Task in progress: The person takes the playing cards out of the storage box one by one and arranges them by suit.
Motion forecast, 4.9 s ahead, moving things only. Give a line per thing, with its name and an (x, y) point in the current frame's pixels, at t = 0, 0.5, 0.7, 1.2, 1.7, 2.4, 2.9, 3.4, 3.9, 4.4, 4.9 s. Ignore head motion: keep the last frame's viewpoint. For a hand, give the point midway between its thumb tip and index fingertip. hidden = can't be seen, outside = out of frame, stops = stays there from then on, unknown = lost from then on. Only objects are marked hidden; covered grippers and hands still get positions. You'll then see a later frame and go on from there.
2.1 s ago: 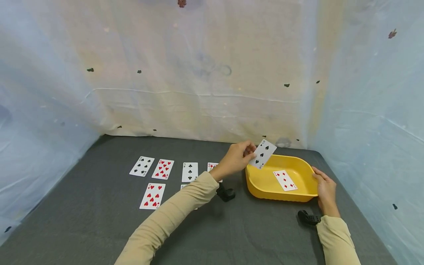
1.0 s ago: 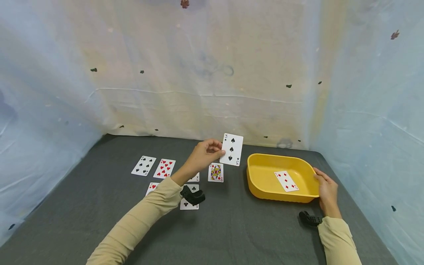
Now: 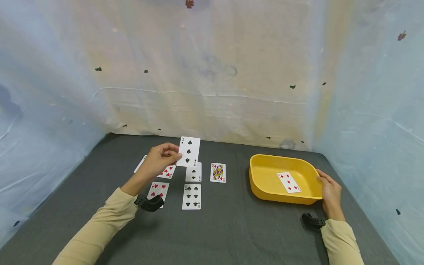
three of spades playing card: (189, 152) (165, 156) (157, 160) (139, 173) (133, 185) stops
left hand: (178, 154) (153, 158) (144, 163) (127, 176) (120, 189) (120, 192) (120, 193) (121, 189) (138, 176) (164, 169) (188, 161)

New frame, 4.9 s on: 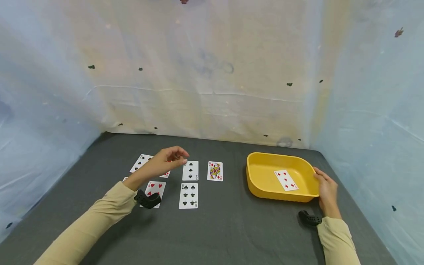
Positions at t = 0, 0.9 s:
left hand: (184, 161) (238, 159)

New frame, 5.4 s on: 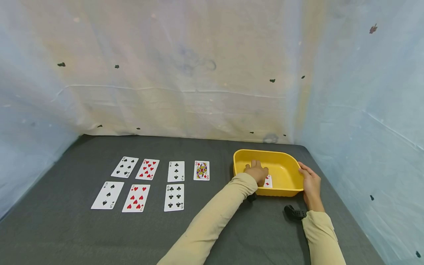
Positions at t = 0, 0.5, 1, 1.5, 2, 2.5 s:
five of diamonds playing card: (266, 180) (267, 179) (268, 175) (269, 171) (268, 162) (258, 159)
left hand: (261, 180) (263, 174) (265, 173) (266, 168) (263, 161) (254, 156)

